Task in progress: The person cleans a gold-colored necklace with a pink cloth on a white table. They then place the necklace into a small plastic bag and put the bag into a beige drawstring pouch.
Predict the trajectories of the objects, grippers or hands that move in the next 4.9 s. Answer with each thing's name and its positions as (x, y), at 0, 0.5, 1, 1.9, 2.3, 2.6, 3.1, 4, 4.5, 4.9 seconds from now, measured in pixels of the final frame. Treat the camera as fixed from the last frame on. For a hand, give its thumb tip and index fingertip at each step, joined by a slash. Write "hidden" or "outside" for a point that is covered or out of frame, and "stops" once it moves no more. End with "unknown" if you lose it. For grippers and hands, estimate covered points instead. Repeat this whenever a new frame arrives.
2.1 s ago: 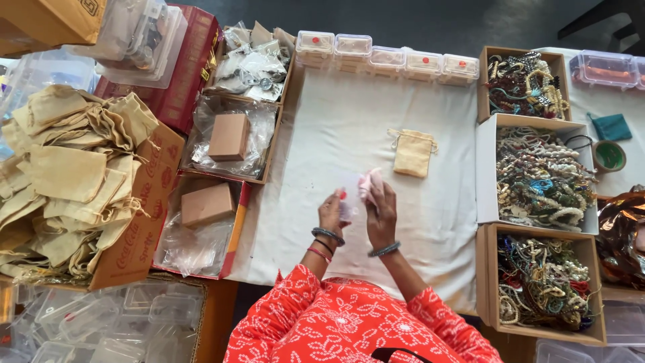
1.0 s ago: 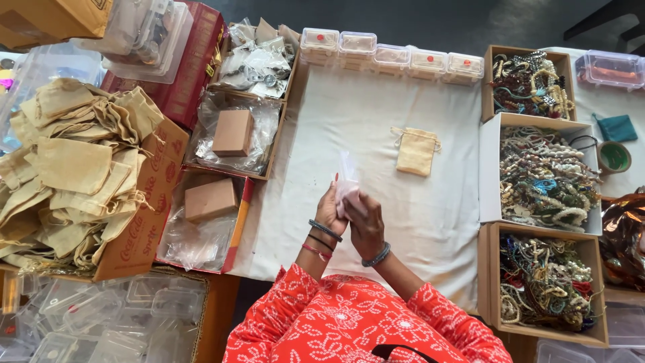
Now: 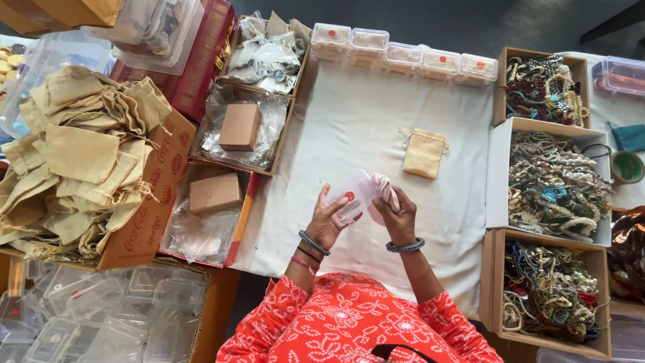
pink cloth: (383, 195) (343, 206) (367, 185) (384, 183) (372, 200) (383, 180) (367, 196) (358, 228) (353, 212) (406, 182)
left hand: (343, 199)/(328, 183) (345, 204)/(321, 168) (339, 197)/(334, 179) (320, 188)/(333, 190) (317, 193)/(333, 195) (343, 197)/(354, 197) (333, 195)/(347, 196) (345, 205)/(360, 200) (330, 189)/(353, 188) (338, 195)/(356, 193)
right hand: (375, 200)/(380, 189) (351, 214)/(344, 193) (369, 198)/(368, 176) (393, 185)/(388, 180) (373, 209)/(369, 196) (377, 195)/(382, 177) (363, 213)/(361, 198) (360, 236)/(352, 231) (357, 224)/(348, 214) (402, 197)/(403, 178)

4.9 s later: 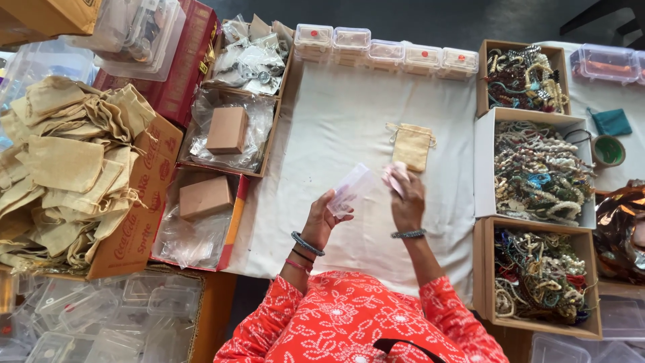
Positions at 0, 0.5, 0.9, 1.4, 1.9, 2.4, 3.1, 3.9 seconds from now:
small clear plastic box with red sticker: (349, 190) (358, 197) (348, 200) (347, 201) (349, 200) (360, 200) (344, 195) (341, 183)
pink cloth: (395, 177) (416, 200) (416, 200) (416, 200) (416, 200) (416, 200) (394, 177) (353, 176)
left hand: (328, 193)/(347, 191) (342, 196)/(346, 188) (342, 200)/(330, 180) (350, 205)/(336, 181) (348, 209)/(339, 181) (355, 198)/(357, 192) (328, 185)/(334, 177) (338, 190)/(342, 176)
right hand: (393, 192)/(393, 174) (377, 199)/(378, 183) (363, 206)/(365, 192) (353, 205)/(352, 192) (365, 191)/(366, 192) (373, 187)/(375, 186) (391, 188)/(392, 173) (355, 188)/(349, 173)

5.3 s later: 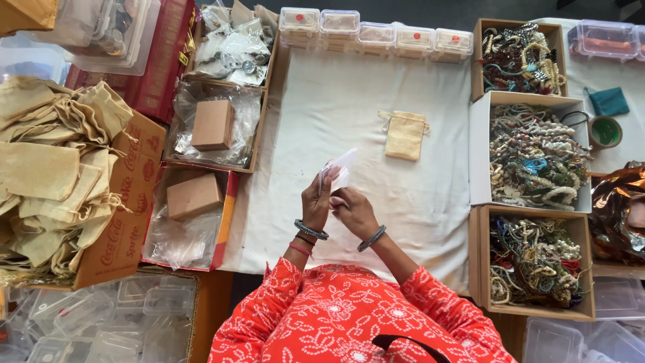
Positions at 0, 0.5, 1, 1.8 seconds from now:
right hand: (337, 204)/(331, 197) (342, 204)/(334, 200) (336, 206)/(332, 193) (341, 196)/(342, 179)

